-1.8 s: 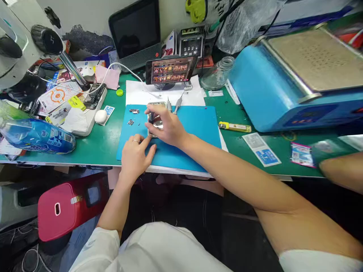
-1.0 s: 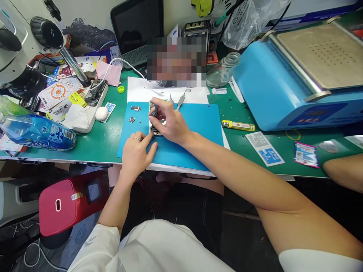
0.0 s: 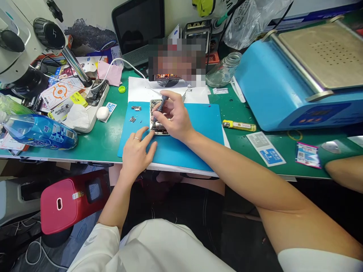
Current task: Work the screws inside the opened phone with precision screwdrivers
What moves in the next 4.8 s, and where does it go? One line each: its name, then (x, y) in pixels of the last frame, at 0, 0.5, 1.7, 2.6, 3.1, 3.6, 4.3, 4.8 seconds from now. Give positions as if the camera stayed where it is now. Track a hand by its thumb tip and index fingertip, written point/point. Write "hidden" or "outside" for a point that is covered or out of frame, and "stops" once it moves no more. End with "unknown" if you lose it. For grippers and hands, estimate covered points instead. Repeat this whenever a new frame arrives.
left hand: (155, 142)/(155, 132) (155, 141)/(156, 131) (152, 139)/(145, 127) (154, 140)/(152, 134) (157, 143)/(156, 138) (159, 145)/(159, 140) (161, 147)/(161, 141) (159, 145)/(159, 135)

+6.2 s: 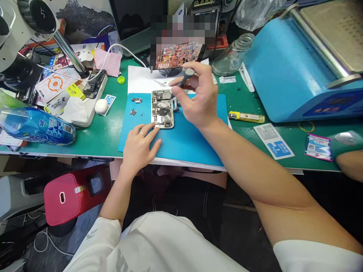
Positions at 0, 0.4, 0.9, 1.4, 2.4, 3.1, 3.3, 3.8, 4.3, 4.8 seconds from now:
dark gray precision screwdriver: (183, 81) (201, 77) (188, 91) (187, 92) (185, 89) stops
silver-gray precision screwdriver: (186, 90) (186, 90) (186, 90) (181, 93) (204, 76) (198, 71) (174, 93) (160, 103) stops
right hand: (172, 89)/(177, 68) (200, 81)/(188, 83) (191, 93)/(185, 99) (181, 107)/(177, 103) (211, 56)/(210, 58) (190, 79)/(198, 57) (172, 96)/(172, 76) (159, 112)/(155, 97) (157, 116)/(155, 100) (157, 115)/(155, 101)

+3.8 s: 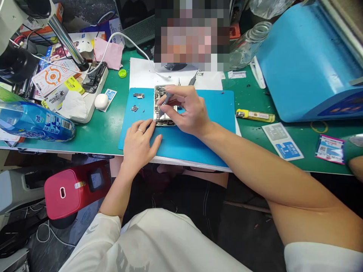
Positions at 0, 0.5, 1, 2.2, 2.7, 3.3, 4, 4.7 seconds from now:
silver-gray precision screwdriver: (167, 99) (164, 102) (165, 101) (165, 99) (160, 107) (163, 104) stops
right hand: (163, 108)/(159, 92) (161, 112)/(158, 96) (160, 112)/(159, 96) (161, 109)/(159, 91) (159, 114)/(155, 102) (158, 113)/(158, 102) (159, 110)/(158, 100) (162, 110)/(157, 95)

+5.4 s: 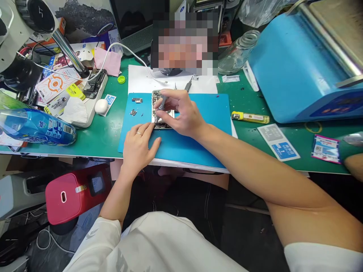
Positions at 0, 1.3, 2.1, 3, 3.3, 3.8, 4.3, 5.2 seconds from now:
silver-gray precision screwdriver: (162, 104) (163, 102) (169, 97) stops
left hand: (159, 137)/(156, 124) (155, 133)/(153, 125) (145, 131)/(147, 129) (153, 137)/(158, 125) (154, 138)/(162, 127) (156, 138)/(163, 127) (156, 138)/(162, 127) (153, 137)/(161, 130)
right hand: (159, 115)/(158, 96) (158, 114)/(159, 92) (161, 109)/(166, 88) (159, 107)/(163, 89) stops

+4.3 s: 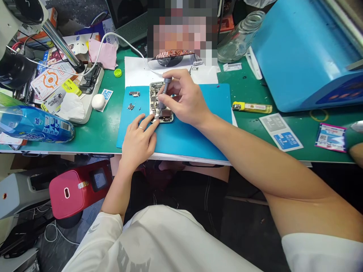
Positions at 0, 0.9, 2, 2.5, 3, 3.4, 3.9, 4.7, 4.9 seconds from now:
silver-gray precision screwdriver: (164, 90) (165, 90) (165, 90) (165, 89) (166, 87) (167, 86) (165, 88) (156, 112) (158, 112)
left hand: (154, 133)/(160, 121) (150, 131)/(159, 124) (151, 132)/(160, 125) (151, 133)/(159, 125) (151, 132)/(159, 125) (151, 132)/(159, 124) (143, 130)/(148, 122) (148, 127)/(147, 128) (147, 126)/(146, 128)
right hand: (156, 99)/(159, 81) (156, 99)/(159, 80) (157, 98)/(160, 81) (157, 98)/(159, 80) (160, 97)/(159, 78) (162, 95)/(158, 78) (159, 98)/(157, 80) (152, 120)/(144, 103) (152, 120)/(146, 106)

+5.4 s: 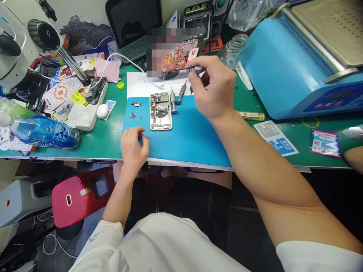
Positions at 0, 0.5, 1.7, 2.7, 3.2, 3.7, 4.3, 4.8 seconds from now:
dark gray precision screwdriver: (182, 91) (182, 91) (182, 95) (191, 85) (195, 83) (200, 85) (157, 123) (154, 113)
silver-gray precision screwdriver: (197, 70) (190, 93) (182, 103) (181, 94) stops
left hand: (141, 137)/(145, 133) (143, 137)/(147, 136) (145, 137)/(149, 138) (146, 137)/(150, 138) (146, 137)/(150, 138) (146, 137)/(150, 137) (152, 136)/(152, 141) (149, 135)/(151, 138)
right hand: (191, 74)/(184, 67) (193, 101)/(184, 102) (184, 109)/(177, 109) (184, 88)/(184, 88) (189, 84)/(187, 88) (198, 80)/(196, 80) (154, 121)/(153, 113) (148, 127)/(146, 104)

